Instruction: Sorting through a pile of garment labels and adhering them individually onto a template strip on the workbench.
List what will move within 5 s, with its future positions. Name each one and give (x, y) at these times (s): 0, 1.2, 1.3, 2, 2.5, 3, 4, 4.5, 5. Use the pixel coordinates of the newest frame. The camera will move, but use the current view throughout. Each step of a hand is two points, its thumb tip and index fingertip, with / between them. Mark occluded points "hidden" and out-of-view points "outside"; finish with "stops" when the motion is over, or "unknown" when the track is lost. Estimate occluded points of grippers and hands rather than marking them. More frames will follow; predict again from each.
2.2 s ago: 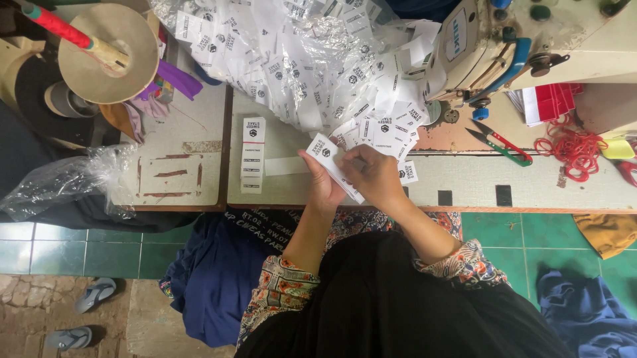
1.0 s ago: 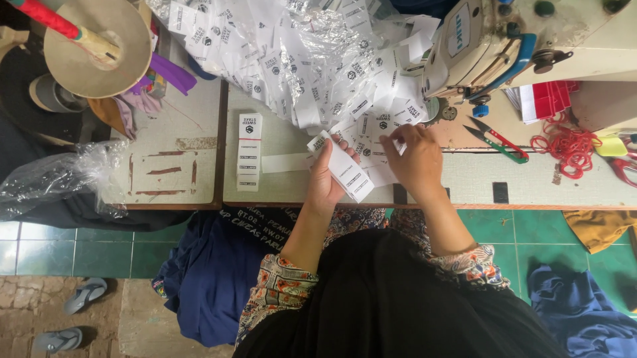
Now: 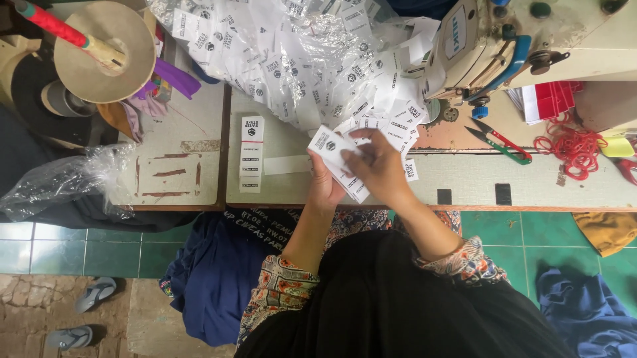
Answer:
single white garment label: (409, 171) (409, 171) (409, 171) (409, 171) (390, 171) (384, 163) (343, 174) (344, 178) (345, 179)
left hand: (309, 151)/(342, 132) (311, 144)/(336, 131) (311, 144)/(336, 133) (325, 142)/(337, 137) (329, 144)/(338, 142) (316, 145)/(342, 139) (322, 145)/(346, 143) (336, 146)/(347, 147) (339, 147)/(346, 144)
right hand: (342, 155)/(345, 137) (342, 198)/(342, 156) (338, 189)/(341, 153) (353, 186)/(347, 160) (404, 174)/(408, 166) (387, 151)/(386, 146) (331, 138)/(321, 135) (335, 129)/(320, 133) (403, 134)/(394, 119)

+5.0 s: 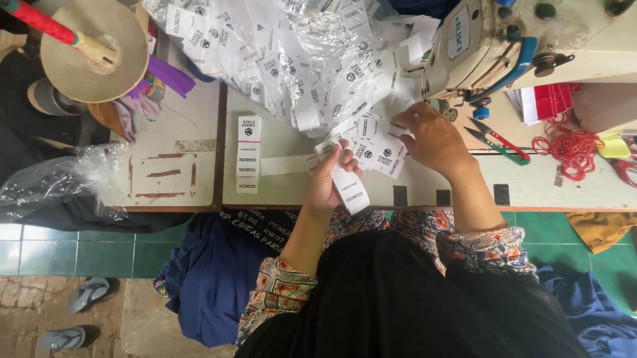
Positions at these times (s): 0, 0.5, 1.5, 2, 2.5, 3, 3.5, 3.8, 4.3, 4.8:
left hand: (339, 148)/(345, 144) (336, 147)/(344, 144) (304, 145)/(344, 135) (332, 146)/(341, 144) (332, 148)/(342, 144) (319, 140)/(349, 132) (311, 141)/(342, 133) (331, 146)/(344, 138) (328, 147)/(340, 143) (313, 144)/(341, 138)
right hand: (404, 135)/(395, 120) (396, 141)/(380, 146) (338, 162)/(339, 141) (397, 123)/(395, 122) (374, 160)/(380, 149) (343, 156)/(353, 139) (336, 156)/(341, 153) (396, 118)/(395, 114) (398, 140)/(405, 121) (373, 141)/(370, 144)

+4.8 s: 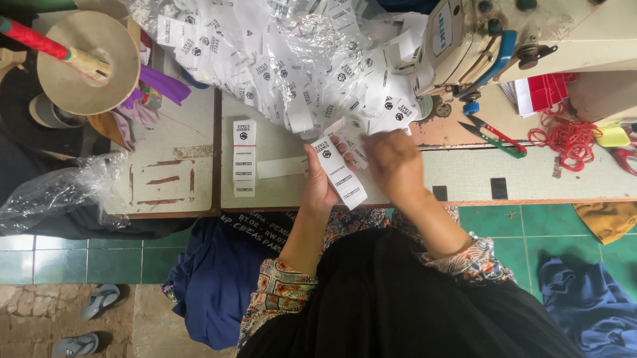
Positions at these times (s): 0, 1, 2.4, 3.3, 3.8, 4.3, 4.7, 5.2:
left hand: (309, 145)/(336, 139) (332, 149)/(338, 145) (312, 152)/(336, 145) (304, 148)/(335, 143) (302, 150)/(334, 142) (306, 147)/(335, 140) (297, 147)/(330, 140) (319, 144)/(331, 144)
right hand: (366, 140)/(363, 143) (392, 137)/(387, 136) (338, 181)/(333, 184) (356, 178)/(346, 176) (345, 181)/(340, 172) (335, 199)/(347, 161) (344, 194)/(343, 166) (392, 142)/(391, 133)

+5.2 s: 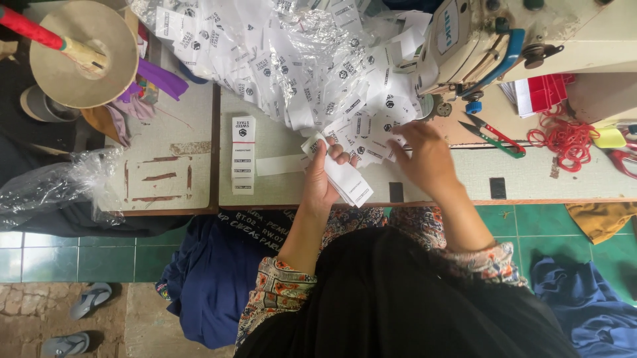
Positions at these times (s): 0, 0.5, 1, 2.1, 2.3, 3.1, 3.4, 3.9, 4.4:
stack of white garment labels: (341, 174) (342, 175) (342, 176) (344, 179) (345, 181) (383, 194) (403, 191) (423, 184) (433, 176)
left hand: (319, 142)/(330, 142) (321, 143)/(334, 142) (320, 142)/(333, 145) (313, 142)/(348, 146) (341, 147)/(353, 153) (398, 157)/(404, 167) (427, 164)/(427, 164) (451, 167)/(445, 164) (452, 157)/(450, 156)
right hand: (392, 140)/(391, 131) (393, 135)/(394, 118) (391, 134)/(392, 124) (344, 144)/(328, 148) (346, 142)/(330, 148) (390, 151)/(371, 148) (406, 142)/(395, 141) (433, 136)/(430, 132) (536, 147)/(550, 146)

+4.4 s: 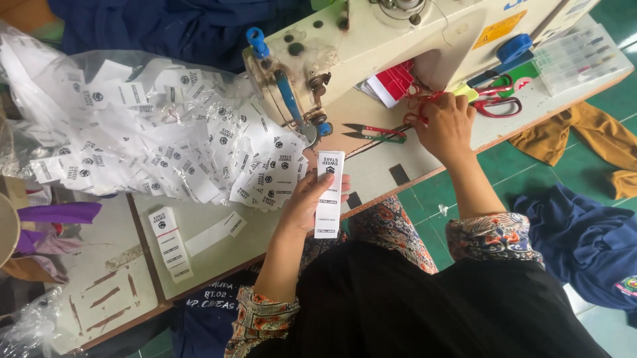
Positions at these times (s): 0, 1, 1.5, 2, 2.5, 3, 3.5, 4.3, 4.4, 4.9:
stack of white garment labels: (328, 195) (312, 204) (296, 225) (292, 228) (294, 232) (273, 211) (249, 223) (180, 223) (180, 222) (185, 221)
red rubber band: hidden (333, 174) (326, 171) (293, 195) (277, 193) (262, 191) (240, 202) (175, 219) (175, 218) (181, 216)
left hand: (332, 174)/(339, 171) (309, 183)/(316, 178) (292, 207)/(306, 202) (291, 204)/(299, 201) (301, 209)/(304, 202) (265, 192)/(270, 190) (238, 208)/(233, 197) (195, 237)/(173, 230) (196, 236)/(176, 230) (203, 240)/(181, 228)
right hand: (417, 126)/(428, 120) (320, 180)/(318, 176) (334, 170)/(317, 150) (292, 206)/(285, 177) (282, 204)/(279, 202) (273, 198)/(262, 181) (238, 196)/(235, 178) (173, 209)/(168, 198) (174, 206)/(166, 198) (228, 225)/(227, 227)

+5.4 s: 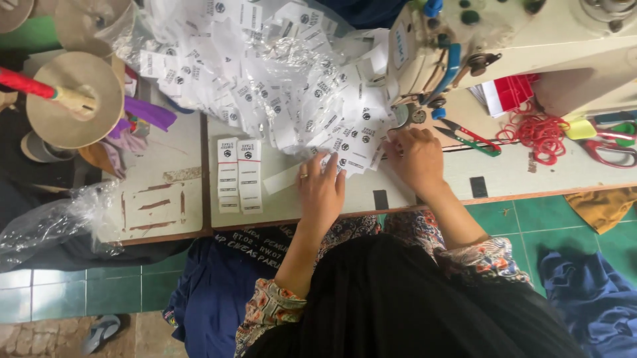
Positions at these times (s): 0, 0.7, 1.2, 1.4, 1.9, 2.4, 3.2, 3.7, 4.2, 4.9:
thin stack of white garment labels: hidden (362, 141) (325, 172) (318, 166) (320, 173) (312, 173) (310, 174) (320, 175) (324, 181) (314, 177)
left hand: (342, 172)/(335, 155) (344, 153)/(337, 140) (320, 145)/(337, 134) (309, 151)/(316, 135) (301, 154)/(313, 143) (295, 152)/(314, 139) (281, 156)/(314, 142) (302, 155)/(313, 149) (307, 158)/(320, 151) (278, 162)/(319, 145)
right hand: (389, 144)/(396, 144) (363, 145)/(363, 135) (326, 167)/(324, 140) (370, 144)/(371, 137) (360, 145)/(358, 141) (315, 171)/(311, 163) (315, 168)/(314, 167) (376, 138)/(378, 130) (367, 142)/(371, 133) (322, 174)/(317, 171)

